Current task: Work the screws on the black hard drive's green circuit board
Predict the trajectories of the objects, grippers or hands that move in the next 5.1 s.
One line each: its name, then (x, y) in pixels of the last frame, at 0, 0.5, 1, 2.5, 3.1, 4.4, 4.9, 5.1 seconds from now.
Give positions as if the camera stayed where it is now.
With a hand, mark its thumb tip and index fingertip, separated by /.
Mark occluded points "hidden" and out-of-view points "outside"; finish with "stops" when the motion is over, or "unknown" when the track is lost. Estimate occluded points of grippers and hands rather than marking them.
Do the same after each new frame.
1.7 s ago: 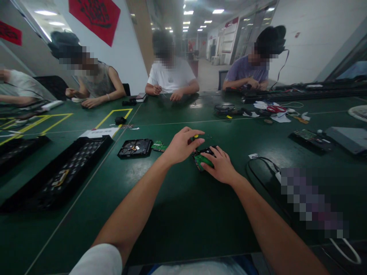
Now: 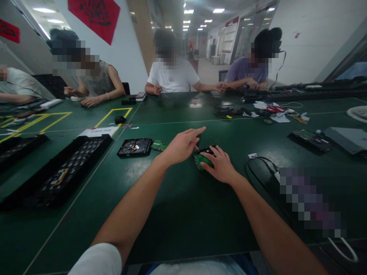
left hand: (198, 139)/(207, 130) (199, 140)/(207, 130) (197, 143)/(207, 135) (195, 135)/(202, 128) (196, 135)/(201, 128) (196, 135)/(198, 129) stops

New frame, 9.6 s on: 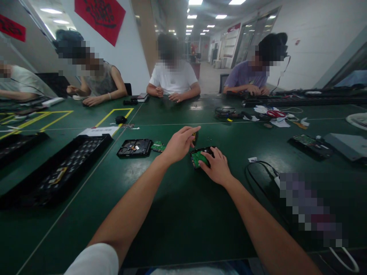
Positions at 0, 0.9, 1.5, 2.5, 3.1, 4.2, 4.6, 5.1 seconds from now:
left hand: (193, 136)/(202, 128) (194, 136)/(198, 130) (198, 138)/(192, 133) (200, 138)/(193, 134) (195, 131)/(196, 135) (192, 130)/(198, 136) (196, 130)/(198, 135) (196, 130)/(192, 136)

